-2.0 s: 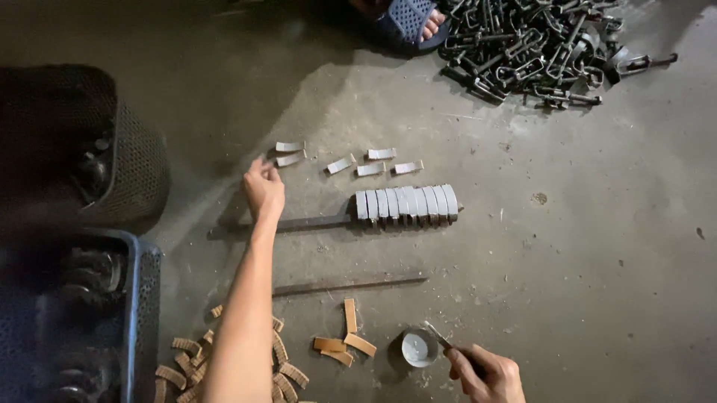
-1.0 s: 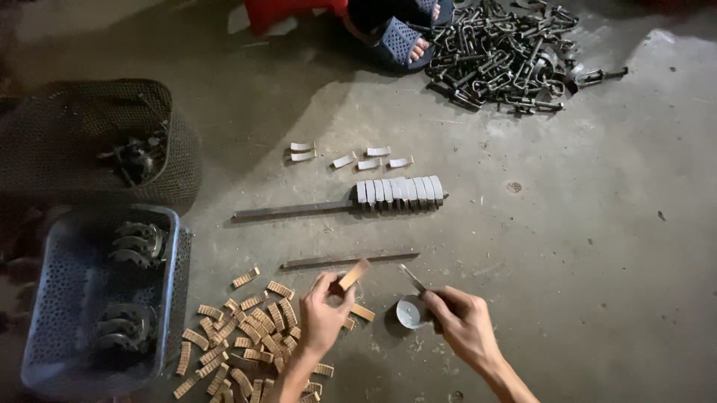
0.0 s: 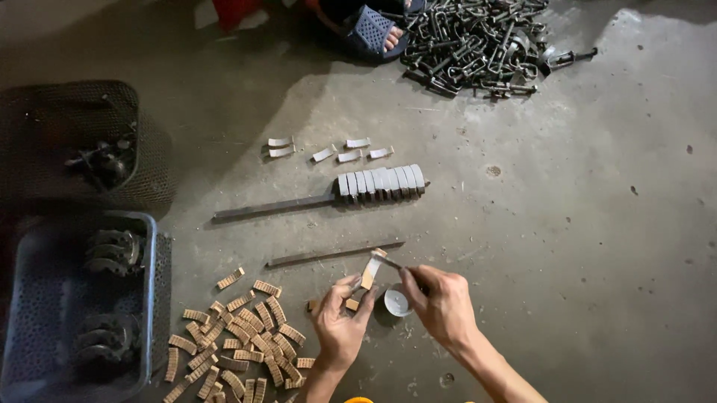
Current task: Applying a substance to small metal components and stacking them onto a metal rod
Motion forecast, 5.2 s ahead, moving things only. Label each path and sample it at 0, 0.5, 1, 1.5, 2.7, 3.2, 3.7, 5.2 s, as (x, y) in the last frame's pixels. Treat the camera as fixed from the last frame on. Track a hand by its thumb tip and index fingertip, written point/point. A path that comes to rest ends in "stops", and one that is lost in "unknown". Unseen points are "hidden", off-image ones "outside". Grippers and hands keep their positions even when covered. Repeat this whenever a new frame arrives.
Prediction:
small metal spatula: (399, 266) (395, 260) (401, 241) (398, 277) (430, 272) (431, 275) (421, 303) (420, 285)
curved brake lining piece: (372, 270) (376, 303) (387, 274) (372, 267) (282, 173) (281, 159) stops
curved brake lining piece: (352, 305) (352, 305) (352, 305) (352, 305) (352, 305) (352, 305) (347, 297) (339, 285)
left hand: (375, 294)/(360, 289) (371, 284)/(373, 262) (383, 299)/(373, 281) (373, 297)/(361, 289) (275, 186)/(270, 183) (312, 209)/(300, 181) (408, 311)/(399, 263) (345, 291)/(341, 277)
right hand: (405, 277)/(405, 279) (402, 280)/(394, 270) (402, 263)/(399, 255) (404, 282)/(401, 289) (439, 282)/(433, 290) (434, 291)/(436, 279) (422, 308)/(433, 315) (429, 296)/(428, 293)

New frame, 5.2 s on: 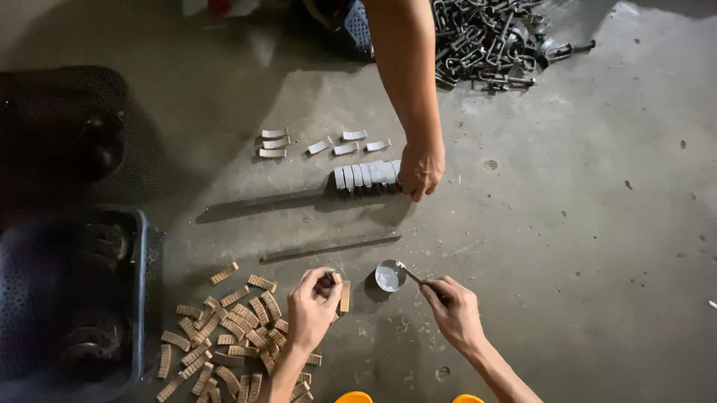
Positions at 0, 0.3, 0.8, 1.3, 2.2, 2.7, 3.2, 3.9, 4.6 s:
small metal spatula: (416, 279) (411, 271) (418, 266) (443, 239) (413, 232) (398, 271) (407, 268) (424, 270) (422, 279)
curved brake lining piece: (334, 279) (383, 254) (386, 252) (385, 259) (402, 263) (387, 249) (386, 255) (282, 139) (266, 103)
left hand: (340, 285)/(336, 271) (380, 277)/(371, 263) (385, 279)/(372, 273) (381, 280)/(369, 261) (394, 289)/(383, 267) (383, 278)/(372, 265) (383, 283)/(370, 281) (273, 158)/(270, 158) (247, 128)/(240, 121)
right hand: (424, 291)/(423, 288) (421, 278)/(417, 295) (421, 277)/(417, 279) (446, 255)/(441, 251) (416, 252)/(412, 245) (406, 276)/(401, 285) (412, 279)/(410, 277) (433, 285)/(428, 289) (432, 290)/(429, 294)

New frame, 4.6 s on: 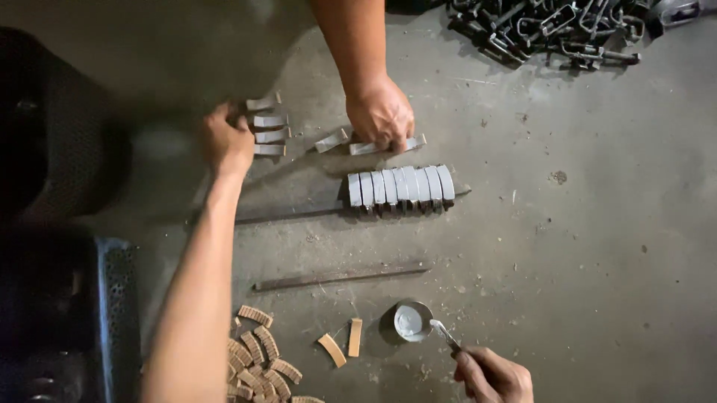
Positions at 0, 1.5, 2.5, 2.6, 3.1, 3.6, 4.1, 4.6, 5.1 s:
small metal spatula: (450, 339) (426, 339) (436, 339) (428, 341) (466, 314) (463, 336) (476, 321) (475, 329) (470, 326)
curved brake lining piece: (263, 103) (274, 115) stops
curved brake lining piece: (355, 337) (406, 333) (427, 382) (428, 385) (431, 349) (415, 339) (405, 340) (271, 183) (272, 173)
left hand: (243, 122)/(234, 112) (406, 369)/(389, 358) (415, 352)/(422, 308) (417, 354)/(433, 337) (421, 372)/(409, 352) (408, 362)/(392, 353) (395, 356)/(379, 348) (259, 192)/(252, 183) (279, 252)/(282, 254)
right hand: (462, 359)/(457, 361) (437, 355)/(426, 360) (446, 368)/(438, 348) (440, 366)/(432, 352) (470, 341)/(459, 338) (472, 361)/(463, 352) (483, 344)/(475, 345) (482, 347)/(472, 352) (480, 346)/(471, 339)

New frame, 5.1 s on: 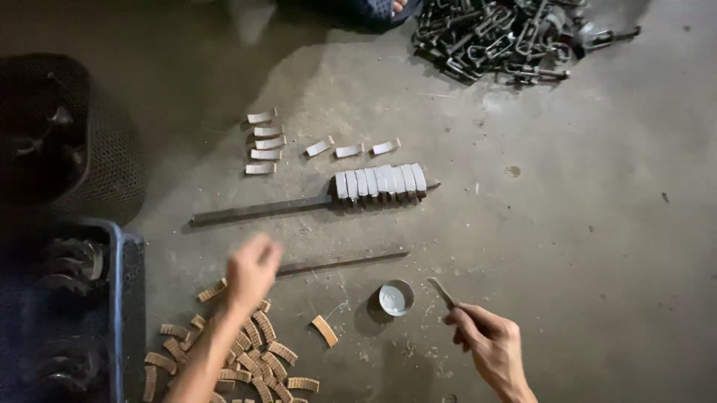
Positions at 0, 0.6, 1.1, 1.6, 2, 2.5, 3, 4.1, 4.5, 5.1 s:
small metal spatula: (447, 299) (462, 308) (411, 305) (422, 310) (461, 279) (410, 284) (419, 302) (430, 302) (426, 304) (416, 317)
curved brake lining piece: (324, 330) (331, 317) (403, 304) (403, 316) (391, 310) (403, 334) (397, 305) (389, 306) (398, 324) (398, 313)
left hand: (272, 246)/(275, 248) (319, 325)/(321, 310) (392, 324)/(380, 313) (397, 333)/(384, 329) (376, 320)/(366, 297) (394, 321)/(389, 284) (387, 321)/(375, 309) (380, 323)/(370, 310) (390, 335)/(372, 334) (389, 330)/(378, 324)
right hand: (456, 315)/(449, 310) (466, 323)/(467, 308) (420, 318)/(412, 327) (429, 325)/(425, 324) (465, 296)/(455, 297) (415, 311)/(410, 298) (428, 313)/(419, 321) (436, 318)/(435, 304) (434, 317)/(431, 313) (423, 323)/(421, 333)

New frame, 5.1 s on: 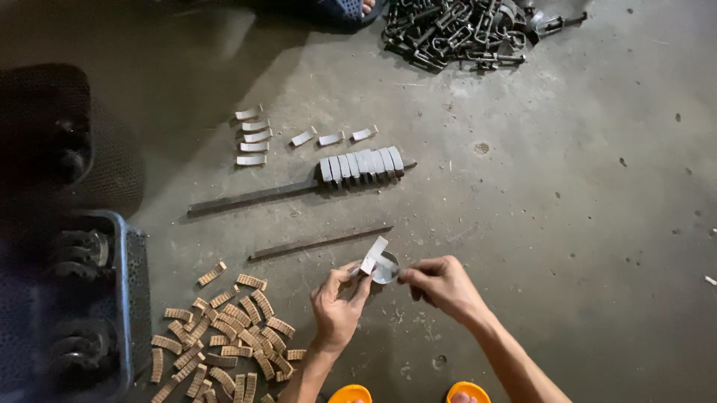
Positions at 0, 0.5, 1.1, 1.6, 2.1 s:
small metal spatula: (395, 270) (401, 256) (412, 286) (429, 302) (421, 263)
curved brake lining piece: (373, 254) (373, 258) (257, 143) (237, 93) (241, 83)
left hand: (370, 281)/(360, 275) (370, 284)/(354, 285) (255, 165)/(247, 162) (223, 112)/(220, 104) (346, 261)/(328, 219)
right hand: (402, 274)/(400, 285) (405, 266)/(403, 265) (423, 299)/(419, 306) (418, 295)/(415, 297) (426, 278)/(431, 262)

